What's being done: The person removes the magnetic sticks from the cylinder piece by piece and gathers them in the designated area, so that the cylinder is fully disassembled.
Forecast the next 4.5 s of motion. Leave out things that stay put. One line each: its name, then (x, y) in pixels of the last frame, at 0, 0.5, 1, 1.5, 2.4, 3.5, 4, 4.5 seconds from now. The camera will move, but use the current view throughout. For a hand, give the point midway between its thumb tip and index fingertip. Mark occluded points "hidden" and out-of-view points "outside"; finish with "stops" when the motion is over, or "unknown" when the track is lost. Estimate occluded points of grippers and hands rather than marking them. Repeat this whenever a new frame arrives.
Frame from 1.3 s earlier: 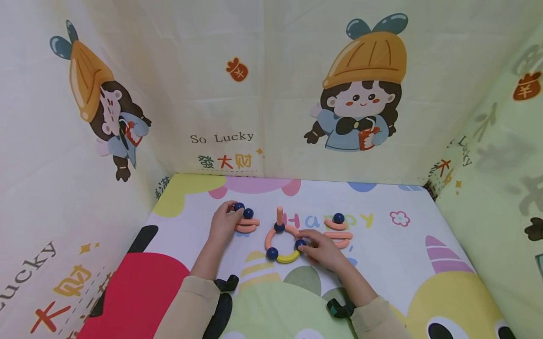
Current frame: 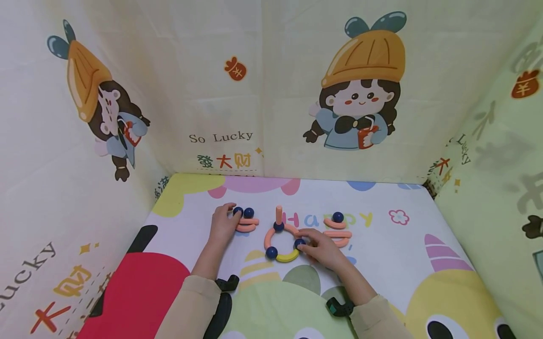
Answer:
straight pink magnetic stick: (279, 215) (279, 215) (279, 215) (279, 214) (277, 211) (251, 226) (246, 233) (246, 234)
left hand: (236, 210) (256, 208) (273, 216) (281, 219) (277, 217) (249, 228) (242, 236) (241, 236)

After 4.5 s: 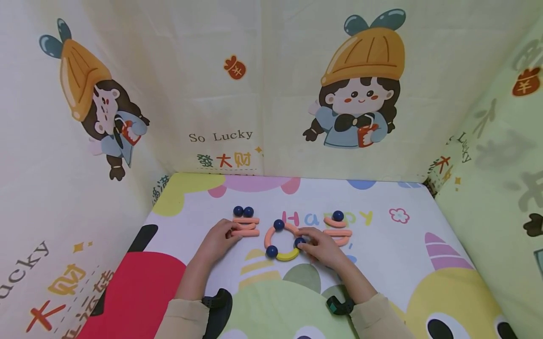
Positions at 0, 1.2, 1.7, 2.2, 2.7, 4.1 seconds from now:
left hand: (241, 235) (276, 252) (279, 259) stops

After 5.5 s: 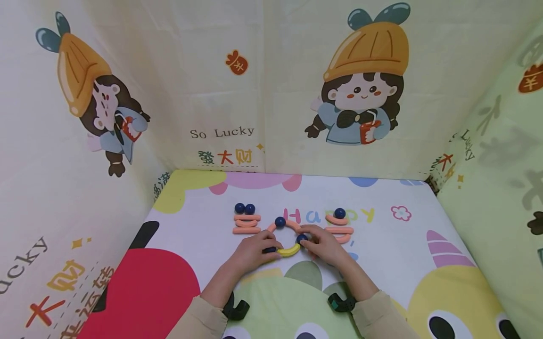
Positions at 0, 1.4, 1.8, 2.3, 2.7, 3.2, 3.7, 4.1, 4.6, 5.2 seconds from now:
curved yellow magnetic stick: (289, 251) (260, 239) (248, 242) (246, 241) stops
left hand: (281, 256) (253, 240) (241, 242) (238, 241) (237, 240) (237, 240) (257, 241) (272, 250) (275, 254) (276, 253)

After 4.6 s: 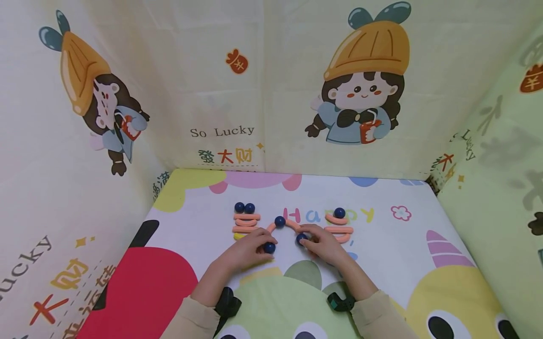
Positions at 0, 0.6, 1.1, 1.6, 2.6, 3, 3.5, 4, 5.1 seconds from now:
dark blue magnetic ball: (269, 248) (270, 248) (270, 245) (265, 233) (229, 205) stops
left hand: (275, 254) (275, 253) (276, 248) (268, 235) (230, 205) (229, 206) (230, 206) (230, 206) (275, 240)

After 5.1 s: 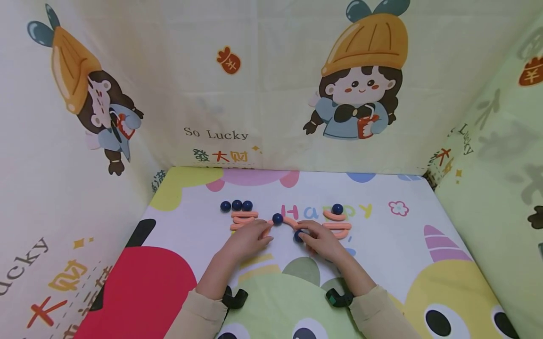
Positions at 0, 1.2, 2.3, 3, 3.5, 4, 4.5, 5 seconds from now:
curved pink magnetic stick: (267, 229) (270, 230) (275, 236) (275, 233) (255, 235) (243, 242) stops
left hand: (271, 237) (273, 237) (273, 240) (271, 237) (253, 239) (239, 245) stops

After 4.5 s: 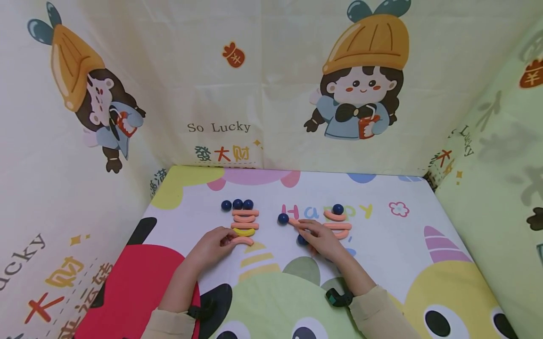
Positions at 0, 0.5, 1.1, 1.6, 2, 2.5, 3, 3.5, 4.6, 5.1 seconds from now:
dark blue magnetic ball: (283, 218) (283, 218) (283, 218) (283, 218) (283, 218) (283, 218) (284, 220) (273, 218) (227, 218) (226, 218)
left hand: (238, 245) (237, 245) (242, 236) (264, 221) (282, 219) (286, 219) (285, 223) (275, 220) (226, 219) (225, 220)

